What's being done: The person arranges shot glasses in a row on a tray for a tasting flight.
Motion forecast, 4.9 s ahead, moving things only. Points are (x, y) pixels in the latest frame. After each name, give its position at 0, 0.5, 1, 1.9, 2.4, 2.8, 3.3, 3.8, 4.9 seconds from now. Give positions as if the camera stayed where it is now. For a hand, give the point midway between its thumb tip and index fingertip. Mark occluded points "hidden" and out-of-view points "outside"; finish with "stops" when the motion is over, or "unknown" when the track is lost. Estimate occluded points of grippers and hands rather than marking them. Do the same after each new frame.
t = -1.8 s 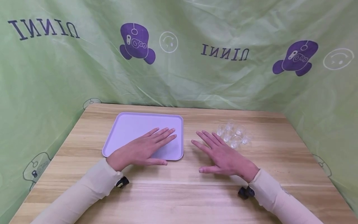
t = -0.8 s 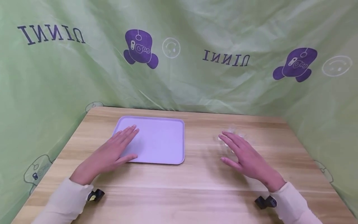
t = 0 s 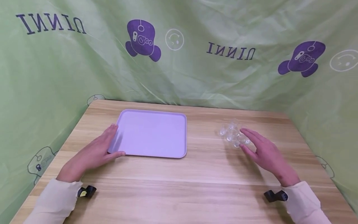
clear shot glass: (238, 143) (238, 143) (239, 143) (238, 145) (229, 148) (215, 143) (199, 138) (189, 134) (174, 126)
right hand: (241, 139) (242, 140) (241, 141) (240, 142) (230, 147) (216, 143) (199, 137) (188, 133) (173, 126)

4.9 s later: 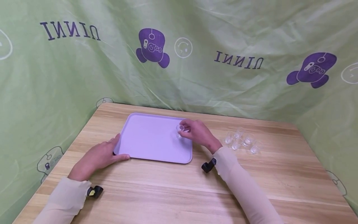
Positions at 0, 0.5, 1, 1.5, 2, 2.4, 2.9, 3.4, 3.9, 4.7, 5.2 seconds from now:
right hand: (179, 131) (178, 131) (178, 130) (180, 127) (189, 125) (200, 128) (217, 129) (239, 129) (254, 133) (257, 143) (257, 145)

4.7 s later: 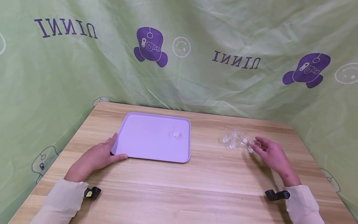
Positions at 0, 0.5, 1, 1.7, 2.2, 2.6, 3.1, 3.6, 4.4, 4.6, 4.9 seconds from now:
clear shot glass: (253, 147) (253, 146) (253, 147) (256, 147) (254, 141) (243, 136) (222, 133) (204, 130) (180, 122) (174, 121) (170, 121)
right hand: (254, 142) (254, 144) (254, 145) (256, 144) (254, 139) (241, 134) (220, 132) (203, 129) (177, 122) (172, 121) (167, 121)

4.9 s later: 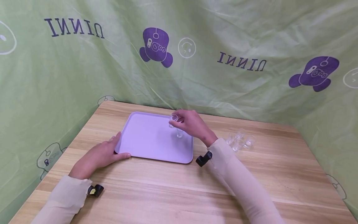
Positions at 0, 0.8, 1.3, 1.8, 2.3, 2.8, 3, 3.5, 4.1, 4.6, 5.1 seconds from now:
clear shot glass: (173, 121) (174, 128) (172, 129) stops
right hand: (170, 121) (171, 126) (169, 128) (169, 129) (169, 129) (170, 124) (172, 124) (184, 125) (204, 128) (226, 130) (235, 135)

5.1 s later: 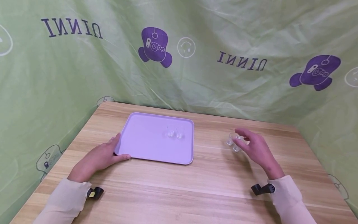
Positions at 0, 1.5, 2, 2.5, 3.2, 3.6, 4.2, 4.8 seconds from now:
clear shot glass: (237, 147) (238, 146) (239, 147) (235, 147) (215, 137) (204, 132) (186, 124) (170, 121)
right hand: (236, 135) (238, 144) (239, 146) (234, 146) (213, 138) (201, 132) (182, 124) (167, 121)

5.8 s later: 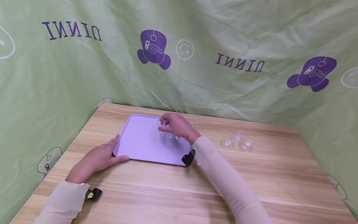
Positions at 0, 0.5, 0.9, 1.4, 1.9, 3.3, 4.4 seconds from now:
right hand: (159, 127) (158, 128) (159, 130) (159, 130) (159, 130) (166, 121) (201, 131)

